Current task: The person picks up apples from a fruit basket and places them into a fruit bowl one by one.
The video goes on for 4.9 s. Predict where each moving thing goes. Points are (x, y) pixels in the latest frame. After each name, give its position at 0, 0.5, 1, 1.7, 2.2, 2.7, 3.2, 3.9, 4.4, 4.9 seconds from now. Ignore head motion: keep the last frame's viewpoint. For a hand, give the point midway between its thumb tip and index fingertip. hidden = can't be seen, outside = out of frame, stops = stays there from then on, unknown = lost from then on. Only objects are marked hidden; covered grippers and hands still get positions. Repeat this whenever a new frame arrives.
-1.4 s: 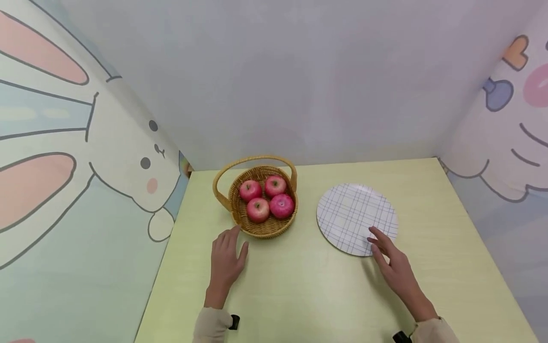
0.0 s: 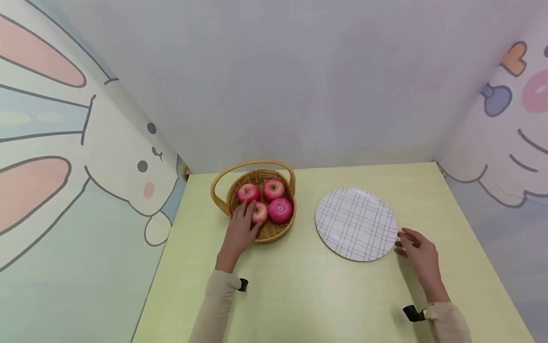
red apple: (259, 212) (259, 212) (258, 213) (257, 212) (257, 212) (258, 214) (267, 212) (295, 209) (314, 207) (324, 200)
left hand: (256, 213) (258, 211) (257, 211) (256, 211) (256, 211) (258, 212) (269, 211) (298, 208) (318, 206) (329, 198)

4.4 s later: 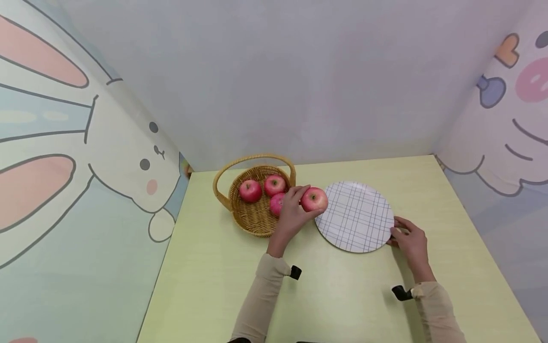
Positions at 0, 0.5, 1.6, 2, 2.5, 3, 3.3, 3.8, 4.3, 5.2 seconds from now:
red apple: (314, 201) (324, 194) (343, 197) stops
left hand: (318, 200) (329, 192) (347, 194) (348, 192) (350, 193) (343, 196) (336, 200) (313, 207) (291, 208) (276, 204)

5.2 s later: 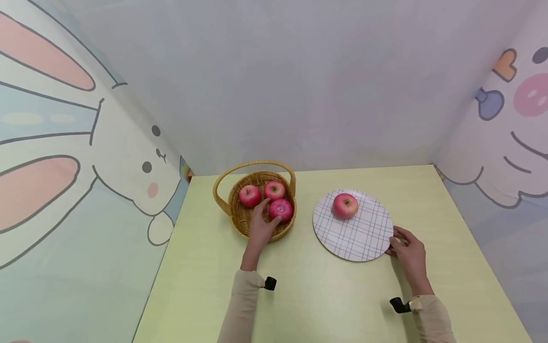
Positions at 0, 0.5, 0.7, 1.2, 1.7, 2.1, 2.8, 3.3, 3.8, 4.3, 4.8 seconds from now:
deep pink apple: (281, 211) (281, 210) (280, 210) (282, 210) (282, 210) (282, 210) (281, 208) (280, 202) (282, 201) (292, 204) (308, 206)
left hand: (275, 209) (278, 208) (280, 208) (282, 209) (282, 210) (282, 210) (279, 208) (281, 201) (284, 201) (297, 205) (314, 207)

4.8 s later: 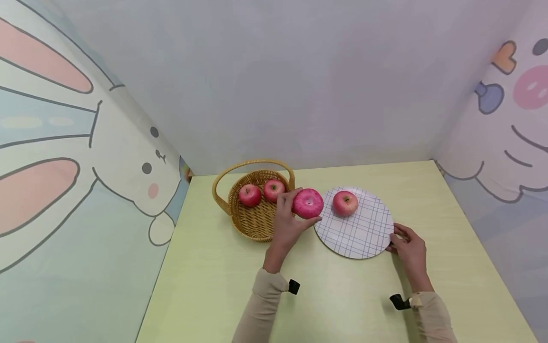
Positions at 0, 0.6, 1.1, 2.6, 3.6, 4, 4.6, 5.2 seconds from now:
deep pink apple: (307, 204) (323, 209) (338, 212) (371, 221) stops
left hand: (313, 205) (328, 210) (345, 213) (375, 222) (379, 220) (376, 222) (368, 229) (350, 223)

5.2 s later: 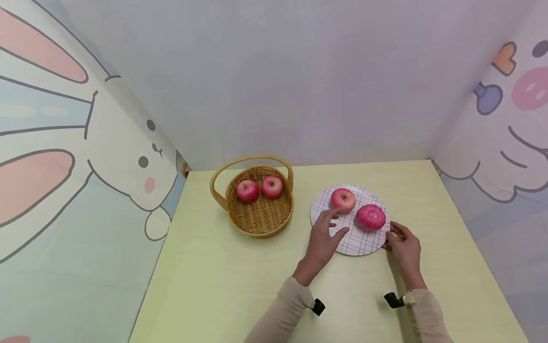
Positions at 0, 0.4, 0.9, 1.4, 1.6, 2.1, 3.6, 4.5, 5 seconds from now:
left hand: (348, 221) (328, 215) (307, 208) (284, 199) (276, 195) (271, 190) (273, 186) (269, 191) (268, 195)

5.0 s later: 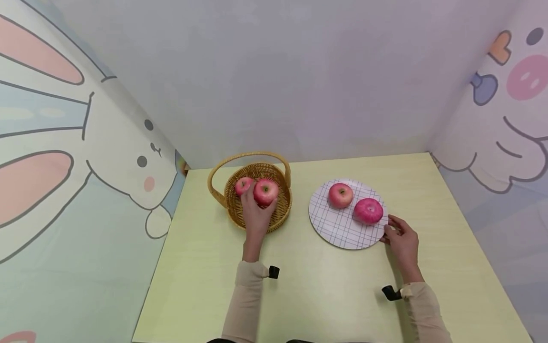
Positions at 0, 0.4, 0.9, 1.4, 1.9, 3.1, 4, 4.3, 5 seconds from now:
red apple: (266, 192) (270, 197) (289, 197) (311, 207) (322, 215) stops
left hand: (266, 191) (269, 197) (290, 198) (312, 208) (323, 216) (328, 214) (329, 213) (327, 213) (320, 208)

